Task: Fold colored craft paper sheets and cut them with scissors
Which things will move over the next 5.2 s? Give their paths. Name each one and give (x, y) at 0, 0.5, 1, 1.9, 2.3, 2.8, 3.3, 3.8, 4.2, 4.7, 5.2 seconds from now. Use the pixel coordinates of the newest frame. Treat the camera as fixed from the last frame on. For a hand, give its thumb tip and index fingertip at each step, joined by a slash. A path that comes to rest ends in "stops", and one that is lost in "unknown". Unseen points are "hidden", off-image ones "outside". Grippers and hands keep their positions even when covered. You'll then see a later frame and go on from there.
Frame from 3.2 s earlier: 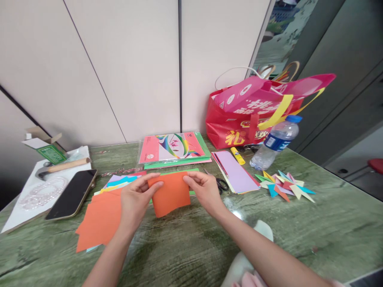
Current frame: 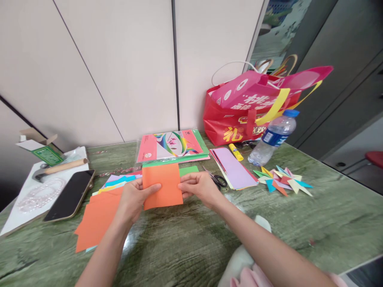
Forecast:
left hand: (162, 184)/(161, 178) (161, 184)/(160, 178) (162, 184)/(160, 177) (165, 186)/(164, 178) (165, 185)/(163, 177) (163, 184)/(162, 178) (164, 185)/(162, 177) (164, 184)/(162, 177) (157, 181)/(160, 179) (156, 182)/(155, 181) (150, 179)/(145, 185)
right hand: (178, 187)/(178, 183) (178, 186)/(178, 182) (178, 187)/(178, 182) (183, 175)/(181, 177) (183, 174)/(182, 175) (181, 184)/(178, 177) (181, 184)/(178, 177) (179, 189)/(177, 180) (181, 188)/(179, 178) (180, 188)/(179, 178) (179, 190)/(177, 180)

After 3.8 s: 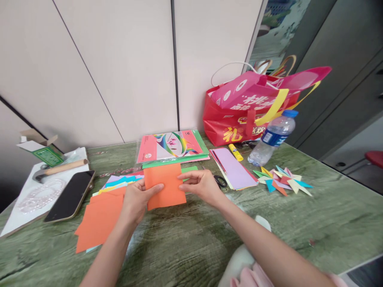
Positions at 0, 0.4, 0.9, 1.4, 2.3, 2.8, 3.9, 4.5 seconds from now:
orange paper sheet: (165, 186) (167, 186) (166, 187) (164, 190) (164, 188) (167, 182) (168, 177) (171, 181)
left hand: (164, 185)/(162, 177) (157, 181)/(160, 179) (156, 182)/(155, 182) (150, 179)/(145, 185) (150, 176)/(156, 181) (160, 184)/(164, 183) (159, 179)/(164, 180) unknown
right hand: (179, 189)/(177, 180) (181, 188)/(179, 178) (180, 189)/(178, 179) (179, 190)/(177, 180) (179, 188)/(177, 178) (182, 185)/(180, 174) (184, 181)/(183, 170) (185, 176)/(184, 167)

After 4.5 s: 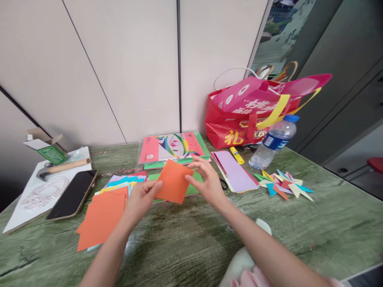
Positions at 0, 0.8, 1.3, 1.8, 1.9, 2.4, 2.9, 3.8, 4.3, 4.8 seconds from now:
orange paper sheet: (174, 181) (178, 201) (178, 200) (180, 197) (180, 198) (146, 197) (107, 213) (99, 219) stops
green paper sheet: (154, 179) (154, 179) (154, 179) (154, 179) (154, 179) (154, 179) (154, 179) (166, 179) (162, 181) (168, 190)
right hand: (187, 177)/(186, 168) (189, 180)/(186, 184) (183, 184)/(183, 184) (186, 179)/(187, 178) (185, 179)/(187, 178) (185, 182)/(180, 178) (185, 197)/(177, 183) (184, 182)/(177, 181) (183, 181)/(180, 184) (178, 185)/(183, 177)

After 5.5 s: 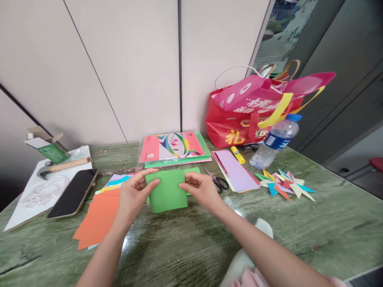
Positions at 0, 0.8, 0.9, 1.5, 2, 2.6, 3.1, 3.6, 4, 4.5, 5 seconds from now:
green paper sheet: (167, 191) (167, 193) (167, 193) (168, 193) (170, 192) (170, 194) (168, 193) (164, 189) (164, 189) (168, 183) (167, 181)
left hand: (160, 181)/(158, 172) (162, 182)/(159, 173) (162, 182)/(159, 173) (162, 182)/(159, 174) (168, 186)/(168, 179) (169, 186)/(168, 181) (166, 185)/(166, 180) (162, 182)/(161, 177) (162, 183)/(161, 179) (171, 190)/(169, 184) (169, 188)/(168, 182)
right hand: (179, 186)/(182, 184) (183, 179)/(183, 180) (183, 179)/(183, 180) (183, 179)/(184, 181) (185, 177)/(185, 180) (184, 178)/(185, 180) (184, 180)/(183, 177) (178, 192)/(182, 192) (178, 192)/(182, 192) (180, 187)/(184, 188) (180, 185)/(185, 187)

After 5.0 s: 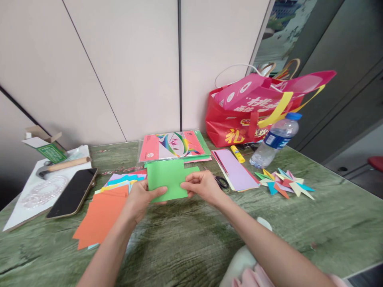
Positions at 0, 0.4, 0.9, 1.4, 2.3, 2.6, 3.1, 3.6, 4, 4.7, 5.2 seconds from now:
green paper sheet: (167, 180) (168, 180) (168, 183) (166, 184) (164, 188) (167, 182) (169, 177) (170, 175) (171, 172) (178, 200) (176, 202)
left hand: (169, 187)/(168, 181) (160, 182)/(153, 188) (157, 180)/(157, 178) (153, 178)/(152, 179) (147, 175)/(144, 177) (155, 176)/(158, 180) (159, 179)/(161, 189) (162, 182)/(165, 189) (163, 183)/(167, 187) (173, 195)/(162, 208) (170, 193)/(161, 208)
right hand: (180, 185)/(185, 186) (182, 183)/(188, 185) (181, 185)/(187, 187) (180, 186)/(186, 188) (179, 188)/(184, 190) (181, 185)/(187, 187) (183, 182)/(188, 183) (184, 181)/(189, 182) (185, 180)/(189, 180) (181, 188)/(174, 178) (188, 180)/(185, 183)

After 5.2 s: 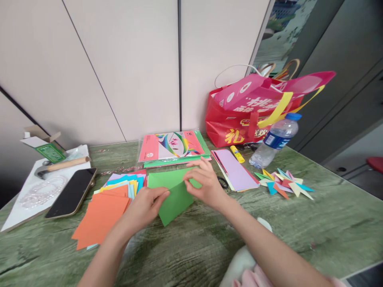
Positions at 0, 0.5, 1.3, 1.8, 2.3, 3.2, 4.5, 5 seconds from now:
green paper sheet: (176, 203) (175, 202) (168, 181) (163, 175) (170, 182) (168, 186) (161, 179) (163, 176)
black-handled scissors: (222, 183) (222, 183) (222, 183) (222, 183) (222, 183) (222, 183) (193, 170) (195, 173)
left hand: (170, 193)/(161, 208) (167, 193)/(172, 197) (159, 179)/(161, 170) (159, 178)/(160, 167) (165, 187)/(169, 178) (164, 183)/(166, 174) (157, 178)/(158, 169) (160, 181)/(162, 170)
right hand: (188, 180)/(185, 183) (179, 187)/(179, 185) (184, 187)/(180, 190) (182, 180)/(184, 175) (190, 168)/(186, 166) (185, 182)/(184, 162) (188, 178)/(191, 167) (185, 183)/(190, 172)

